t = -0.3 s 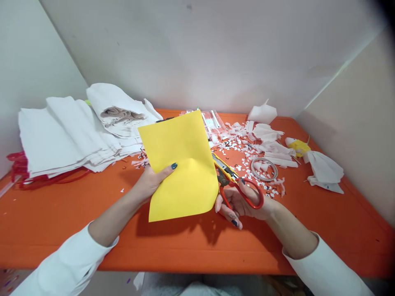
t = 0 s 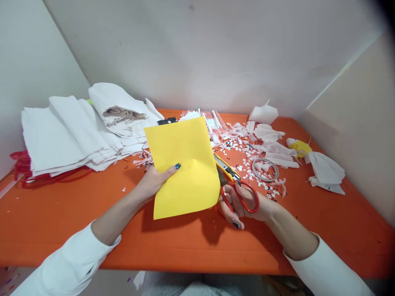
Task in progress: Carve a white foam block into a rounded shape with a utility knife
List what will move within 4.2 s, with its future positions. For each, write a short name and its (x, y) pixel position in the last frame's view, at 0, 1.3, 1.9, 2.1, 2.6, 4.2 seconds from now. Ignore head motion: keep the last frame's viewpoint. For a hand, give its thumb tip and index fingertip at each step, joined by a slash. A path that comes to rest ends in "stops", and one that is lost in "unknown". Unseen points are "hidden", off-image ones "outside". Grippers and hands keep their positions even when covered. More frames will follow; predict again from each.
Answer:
yellow paper sheet: (184, 167) (180, 163) (181, 165) (182, 167) (180, 165) (191, 172)
left hand: (180, 165)/(179, 156) (180, 168)/(176, 158) (181, 169)/(172, 152) (182, 171)/(174, 153) (183, 172)/(178, 160) (175, 171)/(179, 163)
right hand: (235, 182)/(224, 205) (235, 180)/(224, 194) (233, 183)/(222, 194) (235, 181)/(221, 194) (233, 182)/(225, 199) unknown

